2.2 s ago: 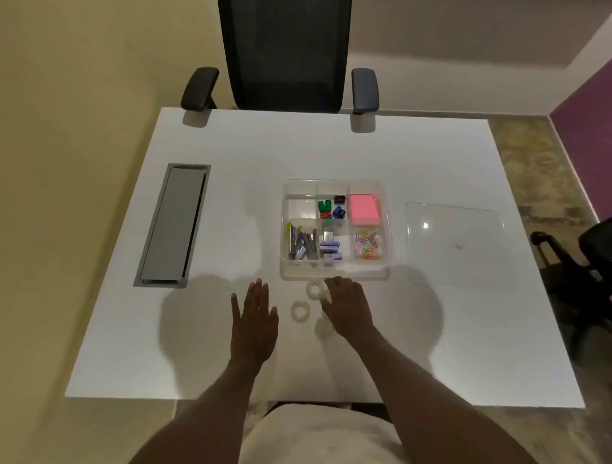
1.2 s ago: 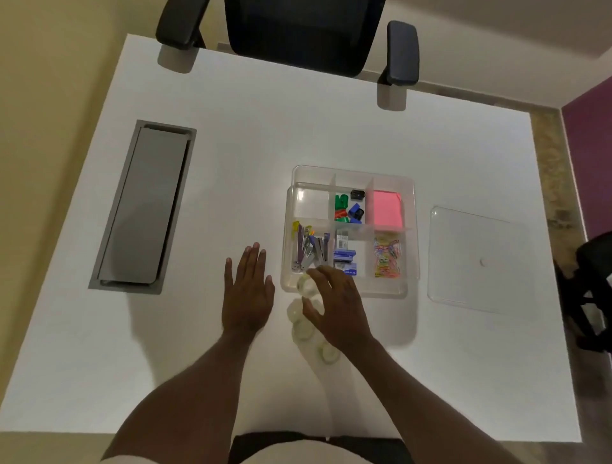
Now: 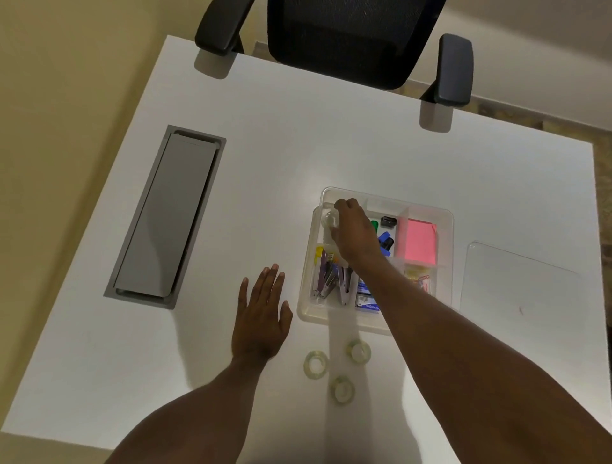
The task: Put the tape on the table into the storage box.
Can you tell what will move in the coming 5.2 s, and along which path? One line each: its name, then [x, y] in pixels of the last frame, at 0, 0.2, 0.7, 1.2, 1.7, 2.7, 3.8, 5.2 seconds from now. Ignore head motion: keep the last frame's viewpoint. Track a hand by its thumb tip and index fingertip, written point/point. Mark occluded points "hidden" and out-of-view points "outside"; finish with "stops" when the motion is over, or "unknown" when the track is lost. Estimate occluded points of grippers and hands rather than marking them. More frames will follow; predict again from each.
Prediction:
clear tape roll: [316, 365] [316, 365] [316, 365] [315, 364] [343, 263] [347, 218] stops
clear tape roll: [359, 351] [359, 351] [359, 351] [359, 351] [359, 351] [359, 351] [356, 353] [329, 221]
right hand: [339, 230]/[338, 215] [337, 229]/[336, 218] [317, 336]/[323, 323] [309, 383]/[320, 351] [335, 275]/[350, 251] [357, 231]/[355, 219] [344, 356]/[361, 339] [329, 227]/[338, 213]

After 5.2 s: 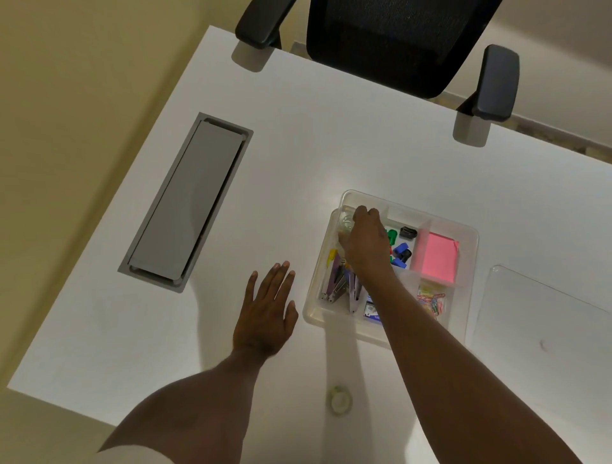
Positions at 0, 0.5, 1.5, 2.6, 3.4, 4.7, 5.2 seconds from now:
clear tape roll: [339, 400] [339, 400] [340, 387] [361, 233] hidden hidden hidden
right hand: [345, 231]/[357, 218] [334, 293]/[340, 283] [332, 398]/[352, 370] [355, 239]/[369, 222] [364, 230]/[342, 213] [368, 228]/[356, 214] [371, 235]/[354, 214]

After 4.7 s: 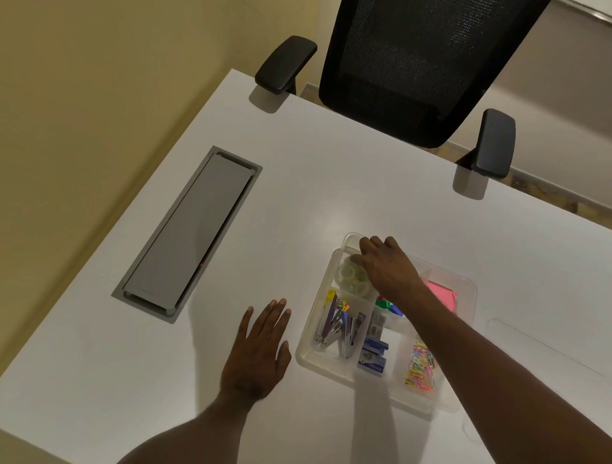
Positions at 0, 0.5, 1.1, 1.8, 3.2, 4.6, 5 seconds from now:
right hand: [368, 271]/[356, 257] [370, 278]/[354, 256] [365, 277]/[358, 258] [350, 288]/[340, 264] [356, 285]/[352, 276] [352, 282]/[364, 256] [354, 313]/[373, 284]

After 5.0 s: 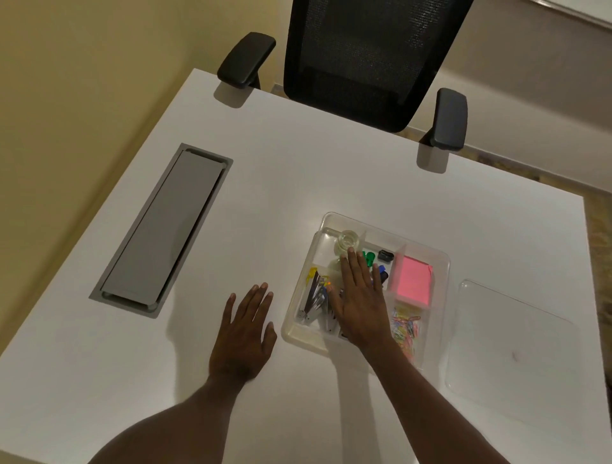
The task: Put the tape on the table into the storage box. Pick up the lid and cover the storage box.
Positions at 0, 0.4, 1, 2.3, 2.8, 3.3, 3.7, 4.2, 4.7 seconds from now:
clear plastic lid: [515, 356] [515, 356] [515, 356] [515, 356] [515, 356] [515, 367] [546, 362] [529, 311] [468, 285]
left hand: [270, 324]/[268, 294] [268, 326]/[267, 294] [277, 373]/[270, 325] [471, 434]/[459, 408] [479, 372]/[450, 341] [480, 344]/[457, 326] [486, 331]/[490, 325] [448, 276]/[451, 268] [382, 257]/[376, 244]
right hand: [332, 285]/[348, 257] [355, 337]/[368, 304] [375, 447]/[380, 414] outside [585, 405]/[600, 390] [597, 397]/[592, 394] outside outside [603, 337]/[594, 334]

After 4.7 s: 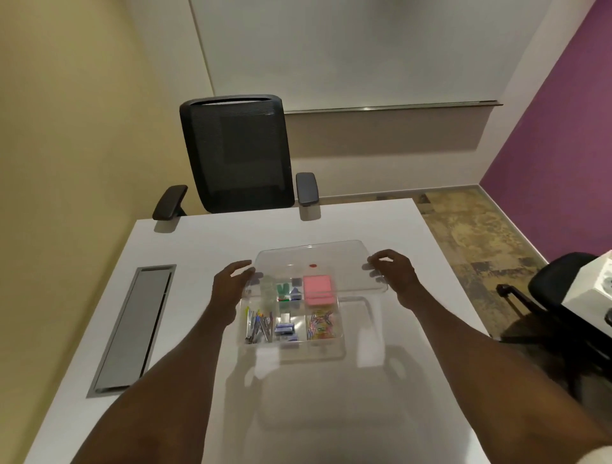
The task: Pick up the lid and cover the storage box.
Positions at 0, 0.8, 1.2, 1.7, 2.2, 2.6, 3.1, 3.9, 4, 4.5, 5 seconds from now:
clear plastic lid: [313, 267] [293, 294] [291, 304] [289, 302] [290, 301] [292, 302] [293, 305] stops
left hand: [253, 269]/[252, 266] [241, 307]/[239, 302] [241, 315]/[236, 312] [242, 309]/[237, 308] [242, 310]/[244, 310] [245, 303]/[236, 299] [253, 271]/[248, 271] [250, 271]/[255, 275] [251, 271]/[256, 275] [250, 272]/[253, 275] [248, 297]/[241, 298]
right hand: [370, 260]/[372, 261] [346, 288]/[349, 287] [340, 296]/[341, 297] [336, 296]/[337, 297] [336, 295]/[339, 293] [334, 291]/[342, 286] [324, 263]/[328, 263] [329, 264]/[324, 266] [329, 264]/[324, 265] [328, 263]/[328, 269] [335, 284]/[336, 292]

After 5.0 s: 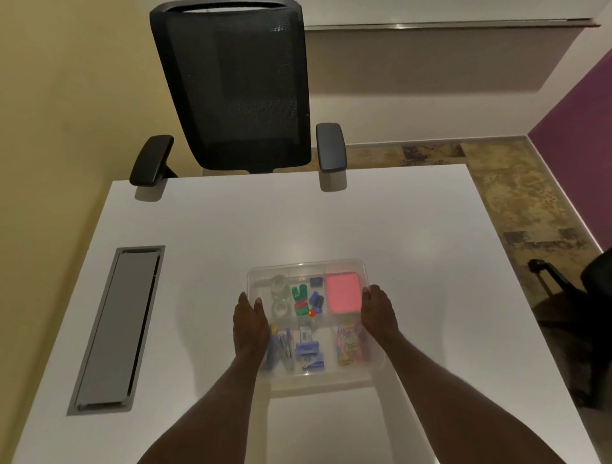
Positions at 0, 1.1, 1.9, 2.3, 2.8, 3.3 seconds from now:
clear plastic lid: [312, 314] [311, 313] [311, 316] [312, 318] [308, 294] [303, 275]
clear compartment storage box: [312, 321] [312, 321] [312, 321] [313, 322] [309, 300] [304, 281]
left hand: [256, 301]/[247, 298] [253, 342]/[256, 352] [271, 354]/[256, 333] [315, 380]/[304, 342] [308, 346]/[302, 315] [304, 322]/[298, 294]
right hand: [368, 289]/[367, 297] [377, 335]/[372, 345] [367, 342]/[381, 325] [319, 383]/[321, 350] [321, 346]/[316, 322] [320, 328]/[313, 299]

